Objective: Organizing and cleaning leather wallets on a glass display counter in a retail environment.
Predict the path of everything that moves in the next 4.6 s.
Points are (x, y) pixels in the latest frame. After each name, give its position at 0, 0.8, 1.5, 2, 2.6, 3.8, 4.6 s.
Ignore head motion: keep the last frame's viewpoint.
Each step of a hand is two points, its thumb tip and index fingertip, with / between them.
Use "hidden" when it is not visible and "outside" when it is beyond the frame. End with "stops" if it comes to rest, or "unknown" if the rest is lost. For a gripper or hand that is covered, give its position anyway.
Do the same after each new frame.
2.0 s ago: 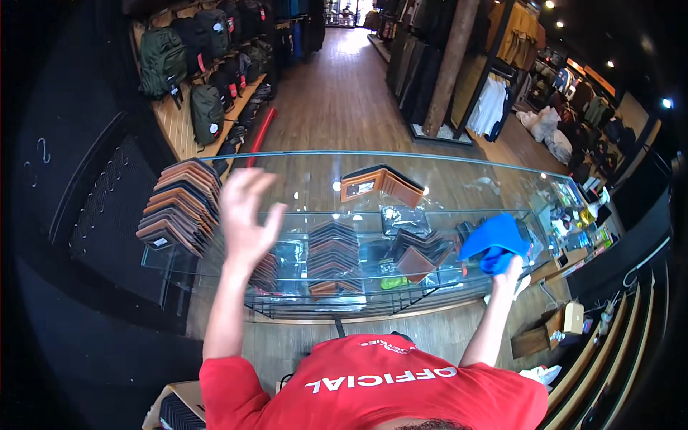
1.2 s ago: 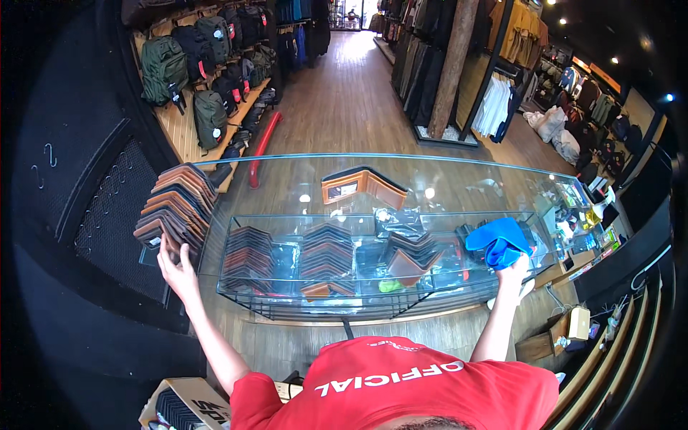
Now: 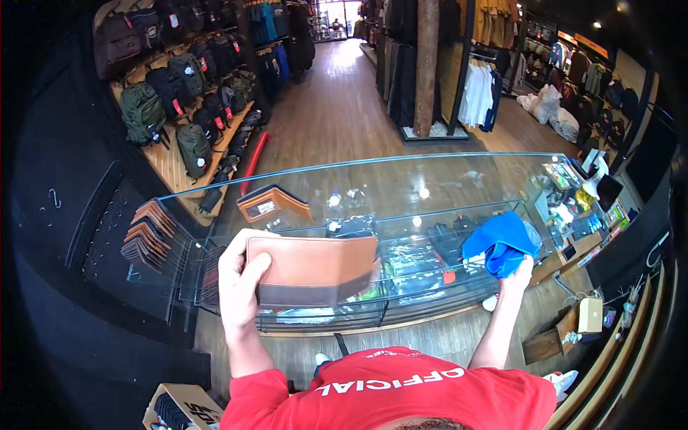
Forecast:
blue cleaning cloth: (501, 243) (419, 238) (409, 237) (413, 242) (410, 227) (412, 231) (401, 206)
tan and gray two-tone wallet: (312, 270) (389, 247) (385, 247) (387, 244) (390, 250) (391, 247) (401, 245)
left hand: (268, 256)/(272, 242) (394, 263)/(391, 229) (395, 273)/(385, 225) (402, 271)/(394, 229) (397, 274)/(387, 223) (389, 271)/(382, 230) (393, 269)/(378, 231)
right hand: (529, 248)/(522, 241) (417, 260)/(417, 235) (416, 252)/(413, 233) (419, 256)/(420, 244) (407, 245)/(412, 231) (412, 250)/(412, 236) (404, 218)/(404, 203)

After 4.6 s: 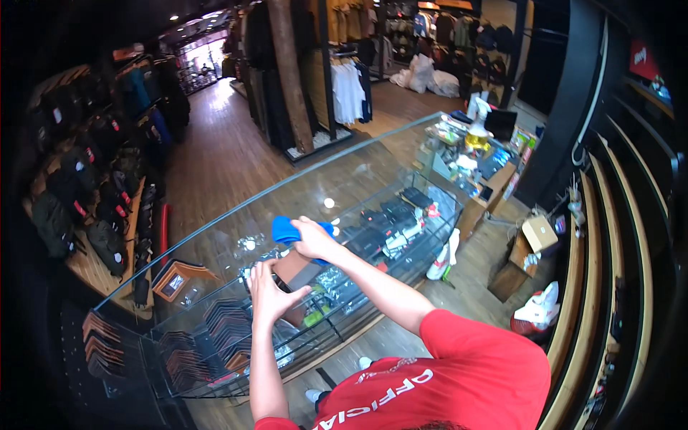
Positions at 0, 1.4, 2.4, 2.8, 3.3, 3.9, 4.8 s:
blue cleaning cloth: (290, 231) (231, 315) (186, 334) (258, 356) (237, 317) (321, 311) (287, 242)
tan and gray two-tone wallet: (296, 269) (194, 310) (186, 336) (184, 347) (240, 352) (259, 296) (315, 297)
left hand: (306, 291)/(277, 264) (197, 297)/(183, 297) (203, 314)/(190, 295) (158, 342)/(167, 307) (243, 375)/(234, 301) (213, 297)/(231, 280) (289, 295)/(321, 278)
right hand: (298, 241)/(292, 227) (239, 327)/(219, 302) (204, 353)/(173, 315) (259, 363)/(252, 335) (246, 331)/(230, 305) (330, 328)/(317, 306) (297, 260)/(286, 243)

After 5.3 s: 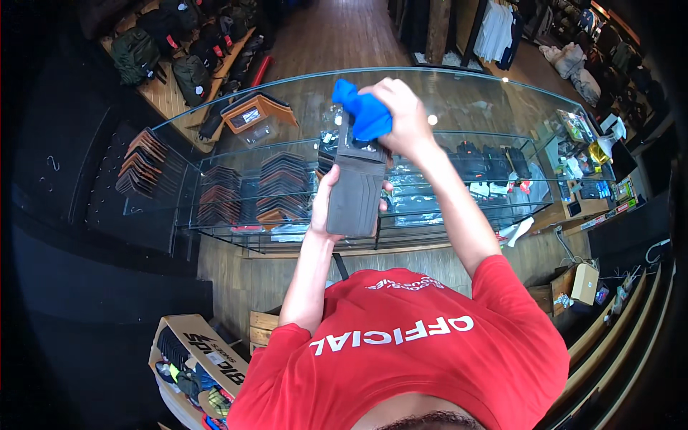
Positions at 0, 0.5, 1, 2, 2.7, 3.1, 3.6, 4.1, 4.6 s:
blue cleaning cloth: (363, 112) (353, 123) (336, 156) (375, 222) (314, 171) (315, 133) (362, 127) (456, 163) (477, 177)
tan and gray two-tone wallet: (358, 177) (335, 178) (327, 110) (292, 183) (268, 158) (263, 121) stops
gray-brown leather wallet: (132, 184) (132, 184) (132, 184) (132, 184) (132, 184) (132, 184) (132, 184) (129, 190) (134, 232)
left hand: (332, 162)/(377, 160) (311, 161)/(360, 162) (295, 157)/(336, 139) (243, 179)/(272, 162) (266, 184)/(250, 165) (244, 142)/(233, 136) (201, 137)/(191, 146) (150, 192)/(137, 189) (130, 242)/(121, 235)
right hand: (366, 126)/(362, 103) (368, 147)/(356, 131) (334, 185)/(330, 158) (374, 222)/(359, 184) (314, 167)/(308, 150) (313, 125)/(309, 107) (372, 118)/(368, 100) (478, 146)/(469, 141) (503, 161)/(500, 158)

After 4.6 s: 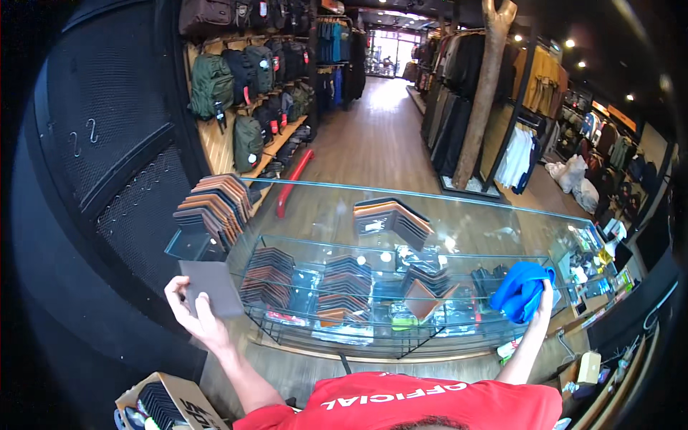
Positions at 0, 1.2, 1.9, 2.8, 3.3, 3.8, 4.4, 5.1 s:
blue cleaning cloth: (521, 290) (557, 284) (478, 270) (468, 261) (490, 268) (484, 282) (481, 257) (474, 254)
gray-brown leather wallet: (212, 288) (480, 277) hidden (466, 283) (472, 274) (469, 268) (472, 273) (466, 274)
left hand: (202, 297)/(189, 282) (475, 300)/(469, 268) (470, 298)/(463, 244) (471, 297)/(456, 241) (469, 298)/(463, 261) (470, 297)/(462, 261) (468, 296)/(455, 238) (461, 298)/(453, 258)
right hand: (543, 276)/(538, 274) (563, 286)/(571, 271) (468, 290)/(464, 277) (472, 268)/(469, 255) (489, 285)/(486, 272) (482, 300)/(481, 289) (480, 270)/(473, 253) (478, 259)/(475, 244)

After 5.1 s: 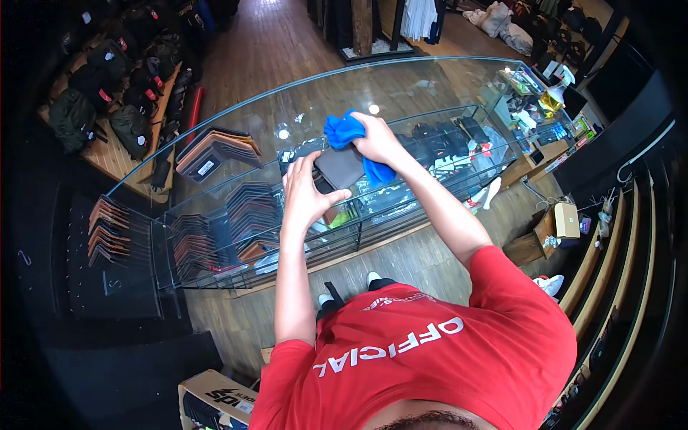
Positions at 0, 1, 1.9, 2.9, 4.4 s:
blue cleaning cloth: (349, 135) (413, 156) (349, 159) (324, 169) (328, 140)
gray-brown leather wallet: (340, 167) (355, 149) (322, 117) (277, 144) (345, 184)
left hand: (348, 197)/(318, 153) (363, 171)/(336, 111) (294, 157)/(310, 116) (240, 159)/(274, 117) (334, 181)/(325, 169)
right hand: (357, 140)/(346, 124) (420, 171)/(416, 149) (344, 182)/(329, 145) (315, 206)/(299, 187) (342, 156)/(318, 148)

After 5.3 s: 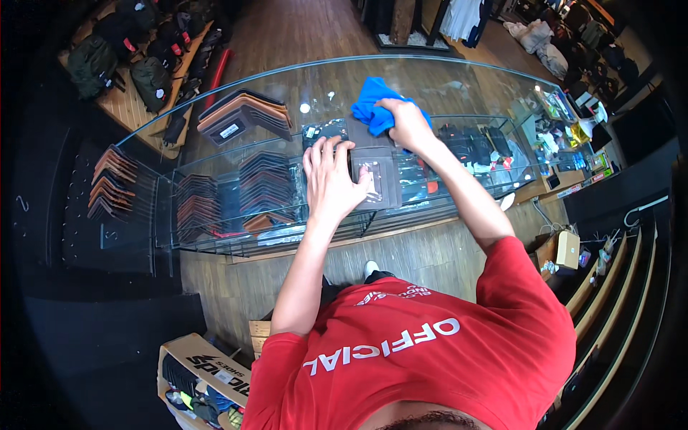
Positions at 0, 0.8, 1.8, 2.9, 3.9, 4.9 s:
blue cleaning cloth: (377, 105) (381, 102) (381, 188) (391, 219) (355, 172) (427, 212)
gray-brown leather wallet: (373, 161) (375, 158) (365, 135) (342, 173) (244, 129) (244, 129)
black leather wallet: (104, 206) (104, 206) (104, 206) (104, 206) (107, 207) (331, 205)
left hand: (363, 172)/(350, 146) (359, 169)/(355, 137) (338, 160)/(346, 138) (314, 193)/(312, 170) (132, 201)/(112, 202) (377, 247)/(373, 255)
right hand: (395, 130)/(379, 109) (390, 117)/(379, 99) (377, 211)/(361, 195) (394, 213)/(375, 189) (366, 159)/(351, 125) (438, 226)/(417, 162)

